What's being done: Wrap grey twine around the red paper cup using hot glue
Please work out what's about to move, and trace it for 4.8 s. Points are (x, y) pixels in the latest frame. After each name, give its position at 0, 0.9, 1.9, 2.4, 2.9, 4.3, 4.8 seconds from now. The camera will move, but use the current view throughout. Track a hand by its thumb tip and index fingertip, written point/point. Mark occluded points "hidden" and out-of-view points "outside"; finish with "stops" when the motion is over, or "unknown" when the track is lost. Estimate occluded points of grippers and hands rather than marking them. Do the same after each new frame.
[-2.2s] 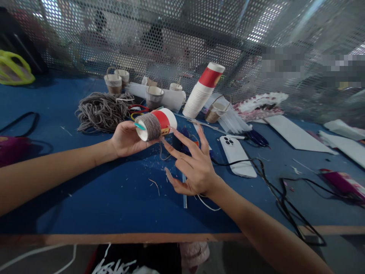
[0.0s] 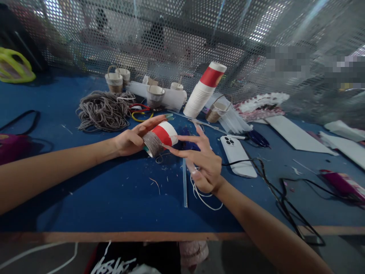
red paper cup wrapped in grey twine: (160, 139) (166, 141) (166, 140) (165, 136) (156, 122) (98, 62) (106, 44)
blue hot glue gun: (187, 144) (187, 144) (187, 144) (187, 144) (191, 144) (216, 122) (220, 119)
grey twine strand: (159, 159) hidden hidden (168, 151) (159, 148) hidden hidden
left hand: (141, 146)/(164, 118) (158, 156)/(167, 120) (160, 148)/(167, 120) (161, 146)/(159, 116) (160, 140)/(144, 108) (106, 57)/(109, 75) (124, 73)/(103, 56)
right hand: (188, 164)/(179, 168) (192, 149)/(193, 147) (170, 156)/(183, 130) (171, 157)/(180, 128) (187, 149)/(183, 139) (209, 126)/(216, 120) (216, 120)/(217, 119)

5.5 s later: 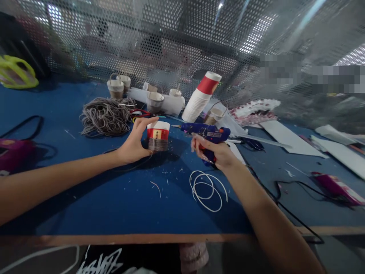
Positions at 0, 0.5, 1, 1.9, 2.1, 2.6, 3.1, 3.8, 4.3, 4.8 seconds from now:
blue hot glue gun: (206, 135) (195, 144) (193, 146) (193, 146) (193, 146) (194, 146) (195, 145) (196, 145) stops
right hand: (195, 136)/(198, 148) (179, 151)/(185, 156) (178, 152)/(183, 156) (180, 153)/(185, 157) (180, 153)/(186, 156) (182, 153)/(186, 156) (182, 152)/(190, 158) (183, 152)/(188, 156) (185, 152)/(191, 157) (186, 153)/(191, 158)

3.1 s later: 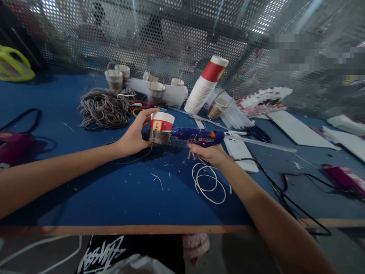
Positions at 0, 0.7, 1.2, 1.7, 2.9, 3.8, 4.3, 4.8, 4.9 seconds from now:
grey twine strand: (144, 156) (143, 156) (142, 156) (143, 156) (139, 155) (135, 154) (135, 154) stops
left hand: (157, 143)/(158, 112) (158, 145)/(157, 111) (158, 147)/(155, 111) (158, 147)/(157, 109) (154, 147)/(155, 108) (152, 143)/(155, 103) (151, 143)/(155, 104) (146, 140)/(154, 107) (146, 139)/(154, 107)

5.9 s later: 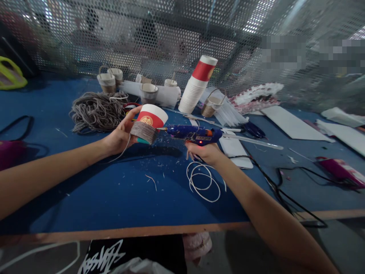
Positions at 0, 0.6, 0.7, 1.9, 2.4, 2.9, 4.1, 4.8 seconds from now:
red paper cup wrapped in grey twine: (148, 124) (147, 121) (146, 121) (150, 127) (150, 127) (150, 127) (153, 126) (153, 135)
blue hot glue gun: (196, 135) (195, 135) (195, 135) hidden hidden hidden (190, 140) (180, 142)
grey twine strand: (124, 151) (122, 150) (121, 150) (124, 153) (125, 153) (125, 153) (145, 150) (161, 147)
left hand: (136, 141)/(145, 108) (136, 139)/(143, 108) (135, 137)/(142, 107) (137, 142)/(146, 109) (136, 141)/(147, 109) (138, 139)/(146, 109) (151, 144)/(145, 106) (153, 147)/(156, 116)

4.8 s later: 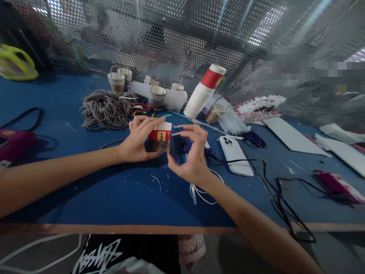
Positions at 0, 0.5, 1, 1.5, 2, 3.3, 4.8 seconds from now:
red paper cup wrapped in grey twine: (160, 137) (162, 136) (160, 136) (160, 138) (163, 145) (163, 145) (160, 139)
grey twine strand: (169, 149) (173, 148) (173, 146) (173, 145) (180, 146) (178, 158) (177, 156)
left hand: (159, 148)/(165, 118) (163, 151)/(169, 117) (162, 151)/(164, 121) (160, 152)/(167, 122) (161, 158)/(168, 127) (158, 158)/(165, 125) (150, 149)/(160, 116)
right hand: (173, 150)/(180, 134) (175, 150)/(185, 132) (175, 152)/(182, 135) (174, 153)/(180, 134) (190, 146)/(181, 135) (189, 148)/(172, 146) (193, 147)/(178, 150)

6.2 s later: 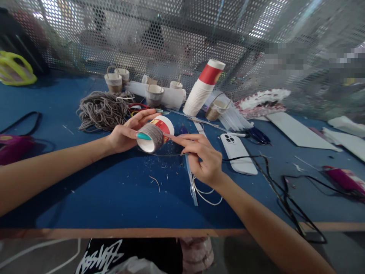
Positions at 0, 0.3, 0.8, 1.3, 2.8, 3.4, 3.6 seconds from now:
red paper cup wrapped in grey twine: (155, 134) (154, 133) (154, 134) (153, 131) (152, 127) (151, 123) (152, 122)
grey twine strand: (168, 156) (168, 155) (167, 156) (167, 152) (162, 156) (163, 156) (162, 151)
left hand: (139, 137)/(156, 113) (137, 135)/(155, 112) (137, 134)/(155, 113) (135, 130)/(154, 112) (137, 122)/(155, 110) (136, 117)/(147, 113) (137, 114)/(148, 111)
right hand: (192, 146)/(173, 148) (193, 147)/(179, 153) (192, 147)/(173, 151) (192, 151)/(183, 154) (189, 154)/(176, 159) (181, 152)/(170, 162) (182, 159)/(173, 164)

